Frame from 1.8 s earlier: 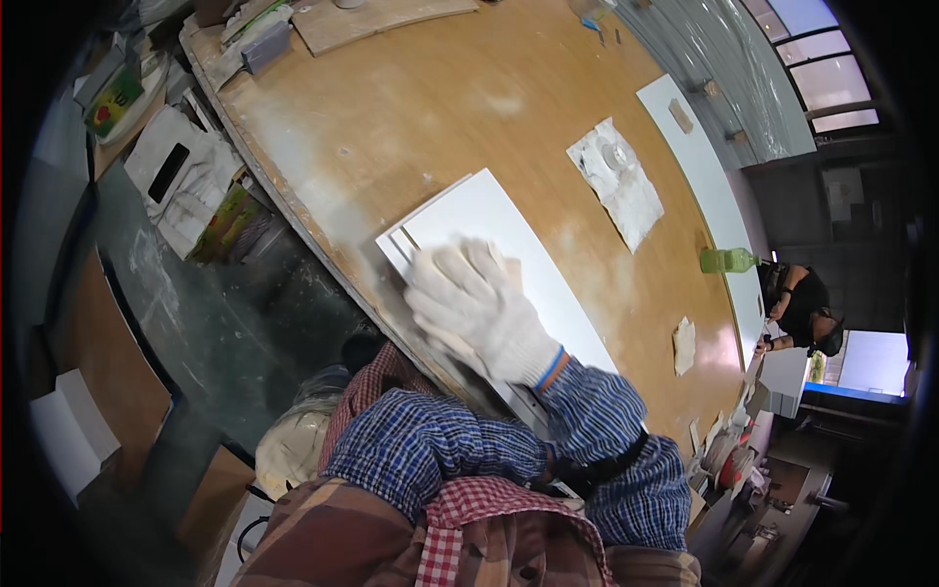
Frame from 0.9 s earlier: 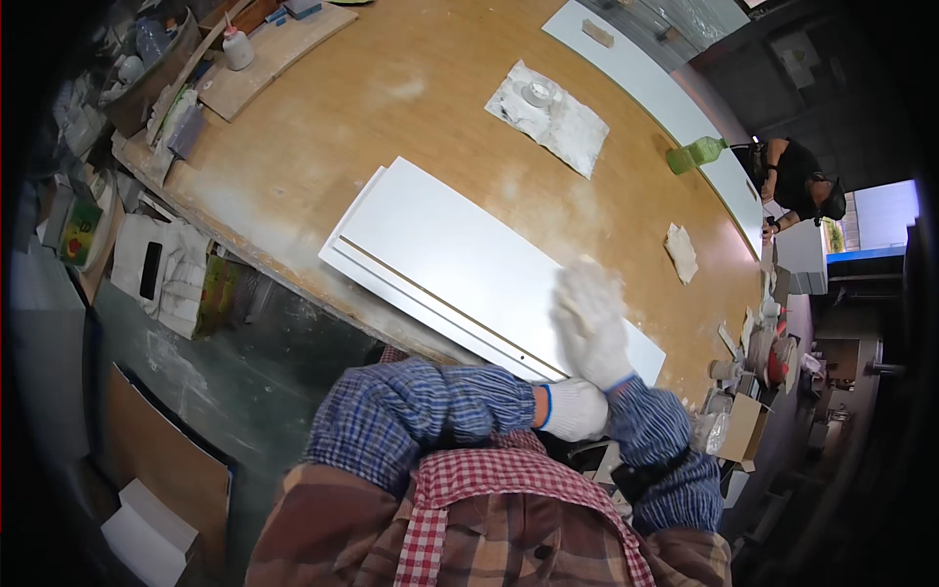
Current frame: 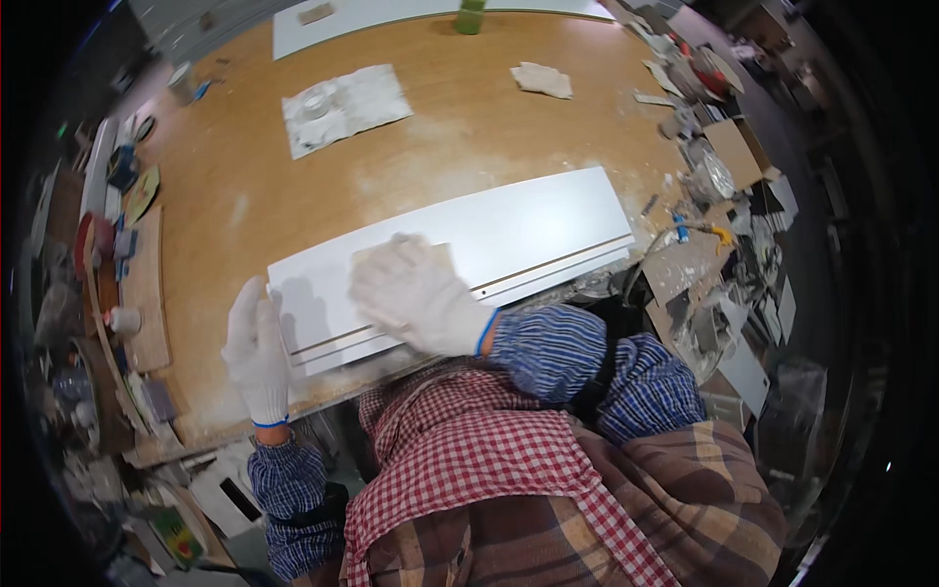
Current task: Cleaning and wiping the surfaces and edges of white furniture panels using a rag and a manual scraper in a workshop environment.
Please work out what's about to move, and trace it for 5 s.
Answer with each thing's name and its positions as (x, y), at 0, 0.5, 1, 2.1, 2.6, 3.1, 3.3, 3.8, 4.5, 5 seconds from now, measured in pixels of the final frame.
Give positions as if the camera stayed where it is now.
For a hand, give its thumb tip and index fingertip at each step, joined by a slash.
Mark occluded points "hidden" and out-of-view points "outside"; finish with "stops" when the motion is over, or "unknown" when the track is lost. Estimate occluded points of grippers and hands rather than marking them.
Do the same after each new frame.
folded beige rag: (399, 279) (645, 260) (672, 254) (370, 307) (498, 245) (497, 249) (537, 242) (511, 254) (543, 214) (416, 263)
white grooved furniture panel: (467, 254) (484, 250) (268, 248) (220, 317) stops
white grooved furniture panel: (506, 293) (506, 293) (506, 293) (462, 265) (456, 264) (471, 257) (468, 260) (466, 257) (446, 269) (468, 262)
left hand: (264, 306)/(255, 285) (383, 227)/(359, 236) (194, 311)/(199, 351) (298, 303)/(262, 294) (290, 306)/(268, 297) (284, 304)/(264, 296) (280, 304)/(261, 300) (273, 311)/(251, 304) (281, 312)/(264, 299) (282, 309)/(269, 292)
right hand: (376, 316)/(365, 291) (650, 240)/(651, 236) (686, 248)/(681, 237) (372, 351)/(353, 324) (485, 262)/(489, 243) (479, 259)/(484, 236) (511, 267)/(513, 243) (488, 292)/(486, 264) (502, 225)/(506, 209) (393, 289)/(387, 250)

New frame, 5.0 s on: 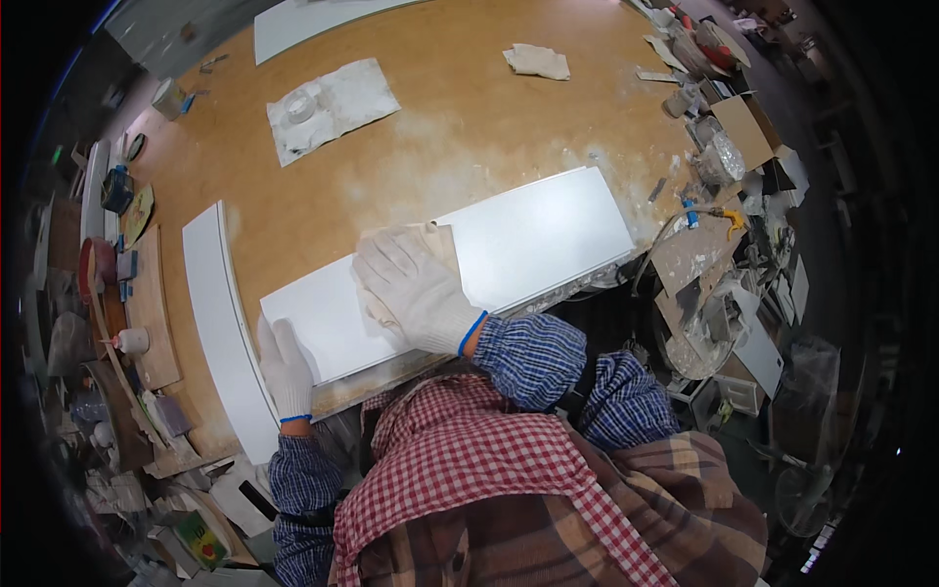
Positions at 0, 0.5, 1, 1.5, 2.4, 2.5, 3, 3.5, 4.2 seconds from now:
folded beige rag: (408, 270) (420, 308) (582, 219) (499, 206) (331, 334) (303, 338) (295, 341) (297, 337) (303, 333)
white grooved furniture panel: (458, 269) (457, 272) (444, 276) (433, 261) (440, 211) (427, 193) (411, 189) stops
left hand: (279, 325)/(266, 307) (283, 320)/(273, 308) (268, 324)/(257, 312) (557, 293)/(549, 253) (573, 251)/(569, 234) (584, 254)/(581, 237) (581, 250)/(583, 228) (578, 266)/(580, 252) (580, 260)/(575, 247)
right hand: (386, 298)/(377, 259) (390, 337)/(378, 309) (549, 230)/(552, 195) (513, 232)/(472, 198) (378, 361)/(339, 370) (356, 365)/(320, 371) (344, 363)/(308, 371) (340, 362)/(310, 372) (348, 358)/(321, 364)

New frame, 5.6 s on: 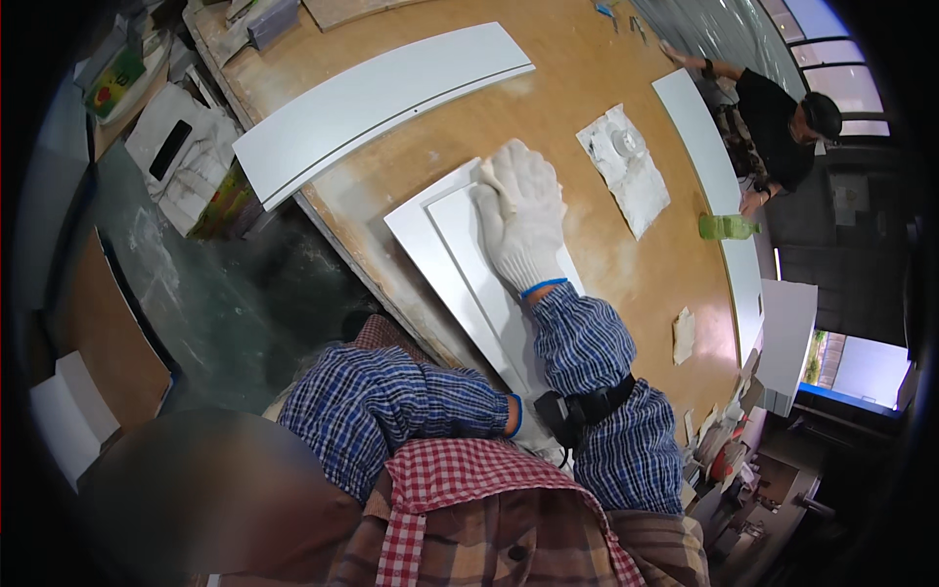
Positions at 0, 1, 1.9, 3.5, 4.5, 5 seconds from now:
folded beige rag: (511, 176) (500, 281) (535, 508) (588, 397) (591, 373) (596, 384)
white grooved furniture panel: (506, 301) (556, 358) (536, 357) (545, 334) stops
left hand: (551, 444)/(562, 441) (482, 158)/(497, 142) (437, 323)/(496, 320) (541, 242)/(530, 232) (534, 248)/(521, 237) (527, 239)/(515, 225)
right hand: (473, 205)/(485, 178) (465, 267)/(487, 253) (549, 532)/(553, 520) (552, 379)/(575, 369) (575, 351)/(591, 351) (596, 366)/(603, 369)

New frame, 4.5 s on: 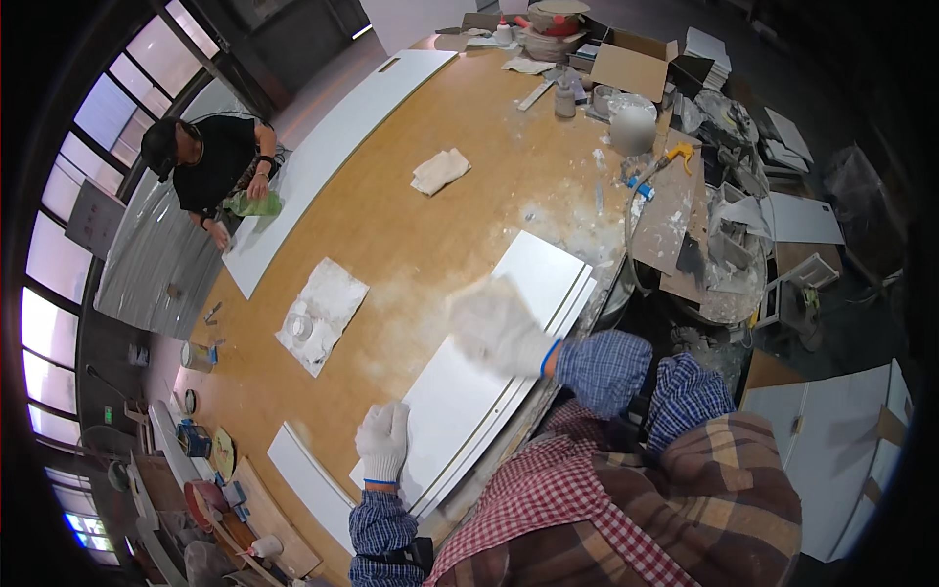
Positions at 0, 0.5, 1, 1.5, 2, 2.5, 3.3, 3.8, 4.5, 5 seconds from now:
folded beige rag: (489, 317) (496, 310) (476, 376) (509, 334) (527, 296) (470, 355) (497, 279) (446, 378) (423, 464) (419, 464)
white grooved furniture panel: (467, 374) (470, 371) (470, 370) (470, 378) (469, 376) (473, 390) (473, 383) (455, 397) (447, 368) (446, 371)
left hand: (403, 408)/(402, 413) (401, 411)/(397, 416) (401, 414)/(399, 421) (395, 406)/(394, 406) (398, 407)/(396, 408) (364, 436)/(355, 425) (356, 465)/(357, 460) (582, 328)/(554, 304) (566, 307)/(559, 306) (558, 330)/(550, 325)
right hand: (471, 347)/(467, 328) (476, 323)/(479, 310) (466, 392)/(453, 377) (503, 365)/(494, 344) (508, 331)/(500, 312) (471, 387)/(448, 375) (492, 300)/(482, 294) (483, 390)/(447, 402) (469, 465)/(443, 486) (468, 471)/(444, 486)

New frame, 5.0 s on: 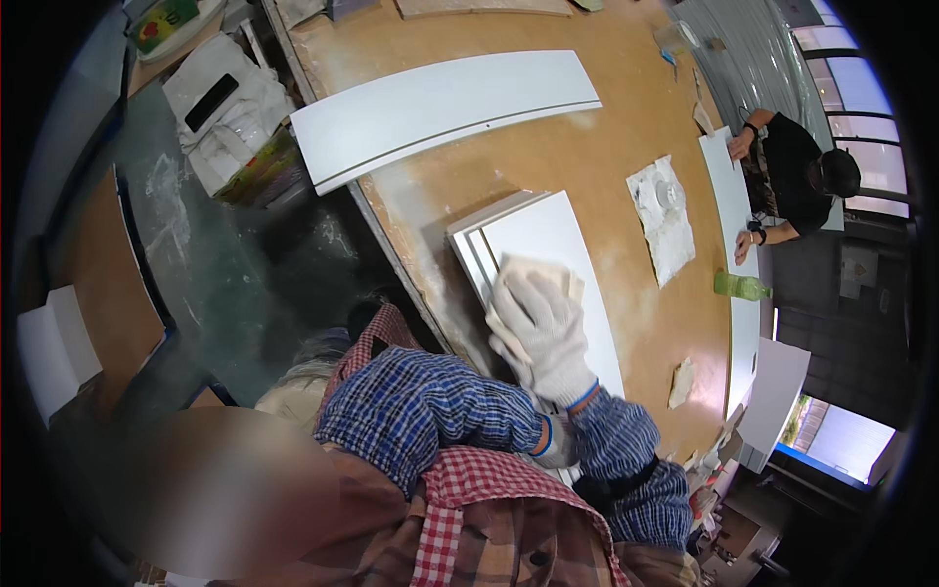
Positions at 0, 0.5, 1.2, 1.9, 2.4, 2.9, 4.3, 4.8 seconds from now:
folded beige rag: (536, 296) (572, 305) (573, 222) (552, 271) (566, 374) (585, 426) (593, 491) (579, 428)
white grooved furniture panel: (555, 316) (544, 323) (547, 326) (585, 363) (549, 359) (536, 341) (556, 319) (442, 80)
left hand: (553, 454)/(556, 445) (555, 440)/(558, 430) (549, 433)/(556, 425) (515, 409)/(531, 413) (535, 208)/(552, 204) (523, 175)/(537, 178) (388, 253)/(404, 255) (291, 122)/(307, 118)
right hand: (498, 346)/(491, 307) (535, 328)/(550, 296) (526, 241)/(543, 214) (520, 255)/(542, 242) (531, 359)/(558, 340) (568, 408)/(588, 403) (606, 508)/(608, 495) (544, 426)/(574, 414)

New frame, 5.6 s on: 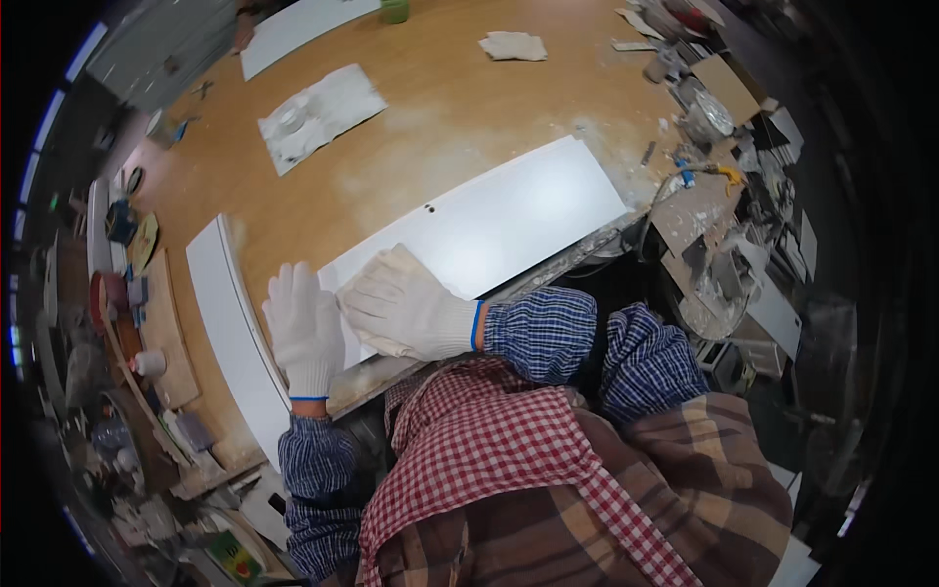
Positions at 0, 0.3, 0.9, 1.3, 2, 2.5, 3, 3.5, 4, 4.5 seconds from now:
folded beige rag: (387, 293) (583, 177) (440, 244) (457, 221) (546, 190) (556, 196) (505, 195) (535, 178) (512, 213) (365, 298)
white grooved furniture panel: (467, 247) (478, 243) (501, 222) (509, 209) (516, 211) (517, 214) (486, 221) (488, 220) (466, 226) (442, 243)
left hand: (317, 305)/(299, 284) (339, 289)/(319, 263) (374, 268)/(368, 239) (374, 270)/(367, 239) (367, 274)/(357, 243) (365, 274)/(356, 243) (372, 272)/(364, 238) (372, 274)/(365, 242) (336, 300)/(310, 269) (310, 325)/(280, 312)
right hand: (390, 323)/(375, 297) (544, 191)/(548, 169) (411, 279)/(408, 242) (436, 240)/(440, 210) (519, 200)/(528, 180) (532, 209)/(539, 193) (481, 214)/(479, 187) (507, 195)/(509, 175) (491, 237)/(482, 217) (374, 335)/(358, 309)

